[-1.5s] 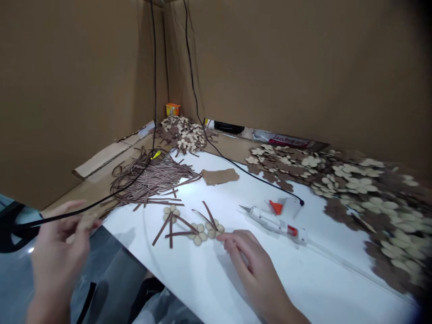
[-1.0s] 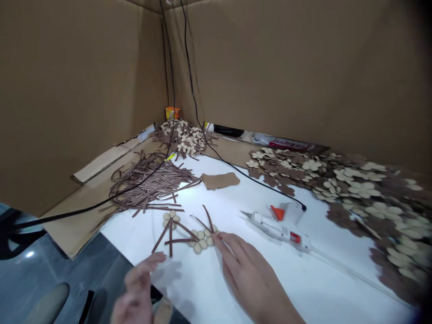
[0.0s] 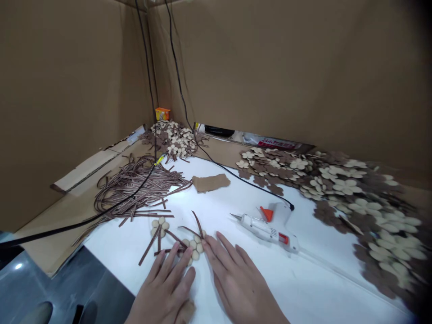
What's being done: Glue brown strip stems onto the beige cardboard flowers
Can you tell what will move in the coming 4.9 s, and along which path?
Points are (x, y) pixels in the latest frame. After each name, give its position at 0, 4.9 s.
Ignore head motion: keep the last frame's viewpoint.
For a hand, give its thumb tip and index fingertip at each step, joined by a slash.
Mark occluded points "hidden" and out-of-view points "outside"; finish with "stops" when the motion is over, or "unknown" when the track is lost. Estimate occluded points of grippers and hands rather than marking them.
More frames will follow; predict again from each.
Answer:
left hand: (183, 287)/(194, 270) (139, 158)/(136, 161)
right hand: (215, 264)/(202, 244) (264, 177)/(265, 173)

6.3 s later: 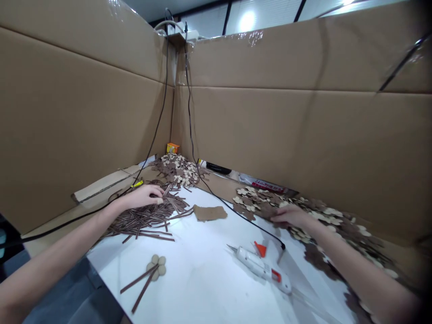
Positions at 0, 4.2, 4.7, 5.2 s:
left hand: (165, 198)/(162, 201) (177, 145)/(178, 147) (174, 206)/(167, 213) (165, 201)/(160, 210)

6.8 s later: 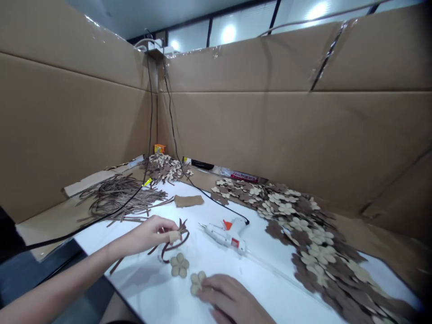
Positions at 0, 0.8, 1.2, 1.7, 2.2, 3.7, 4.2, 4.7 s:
white hot glue gun with red trigger: (225, 237) (225, 237) (225, 237) (229, 239) (247, 268) (229, 295) (226, 258) (253, 293)
beige cardboard flower: (198, 283) (199, 270) stops
small bunch of brown strips: (174, 239) (161, 208) (151, 206) hidden hidden hidden hidden hidden
left hand: (182, 234)/(177, 244) (158, 198)/(158, 200) (143, 193)/(145, 181) (170, 305)/(184, 276) (164, 300)/(183, 272) (170, 305)/(184, 271) (169, 303)/(184, 271) (184, 317)/(196, 287)
right hand: (212, 308)/(194, 295) (214, 305)/(198, 281) (248, 260)/(231, 249) (242, 232)/(224, 225) (240, 266)/(230, 254) (237, 292)/(228, 284) (226, 269)/(226, 270) (250, 299)/(251, 301)

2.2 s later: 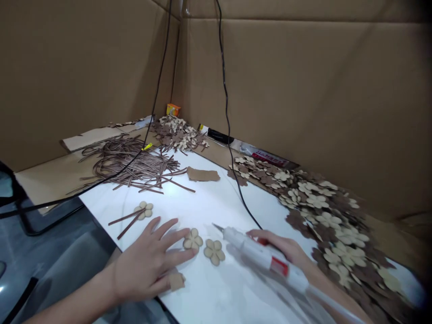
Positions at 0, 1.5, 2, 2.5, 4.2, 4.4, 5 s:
white hot glue gun with red trigger: (263, 256) (239, 276) (241, 243) (273, 287) hidden hidden (238, 208)
left hand: (173, 273)/(196, 252) (180, 280)/(197, 251) (178, 277)/(198, 251) (196, 298)/(211, 271) (201, 304)/(215, 268) (172, 239)/(181, 221) (170, 168)/(170, 163)
right hand: (259, 255)/(247, 239) (252, 278)/(242, 268) (243, 255)/(239, 253) (268, 291)/(266, 290) unknown

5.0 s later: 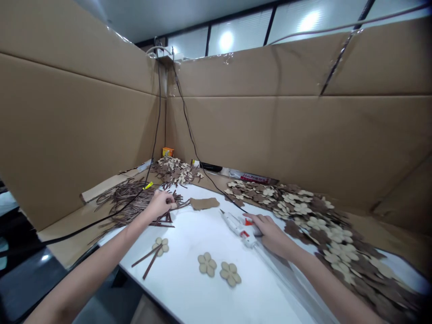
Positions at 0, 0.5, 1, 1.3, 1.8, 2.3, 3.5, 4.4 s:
white hot glue gun with red trigger: (241, 228) (261, 240) stops
pair of brown strip stems: hidden hidden (172, 192) (202, 228) (213, 234) (213, 236) (211, 240) (207, 244)
left hand: (176, 202)/(175, 198) (170, 184)/(169, 181) (176, 181)/(175, 184) (209, 210)/(203, 214) (221, 217)/(211, 224) (213, 217)/(219, 223) (207, 212)/(226, 244) (218, 228)/(218, 238)
right hand: (268, 235)/(245, 217) (276, 227)/(249, 210) (259, 230)/(237, 218) (216, 212)/(210, 209) (217, 218)/(219, 226) (218, 215)/(219, 226) (217, 220)/(221, 234) (215, 223)/(211, 230)

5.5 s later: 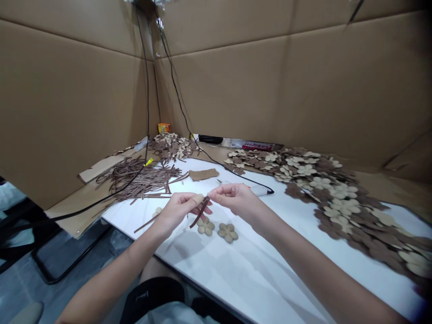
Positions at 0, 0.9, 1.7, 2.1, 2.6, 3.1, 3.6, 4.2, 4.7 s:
pair of brown strip stems: (200, 212) (202, 201) (199, 201) (194, 209) (201, 213) (202, 214) (203, 215) hidden hidden
left hand: (208, 195)/(212, 207) (207, 195)/(204, 202) (200, 197)/(200, 205) (198, 216)/(199, 219) (204, 219)/(204, 223) (196, 216)/(204, 224) (200, 217)/(205, 225) (204, 219)/(200, 223) (200, 219)/(208, 214)
right hand: (206, 193)/(209, 202) (204, 194)/(204, 200) (204, 193)/(204, 201) (208, 256)/(205, 238) (219, 247)/(208, 233) (219, 243)/(207, 227) (217, 243)/(206, 227) (219, 244)/(205, 229) (219, 241)/(207, 228)

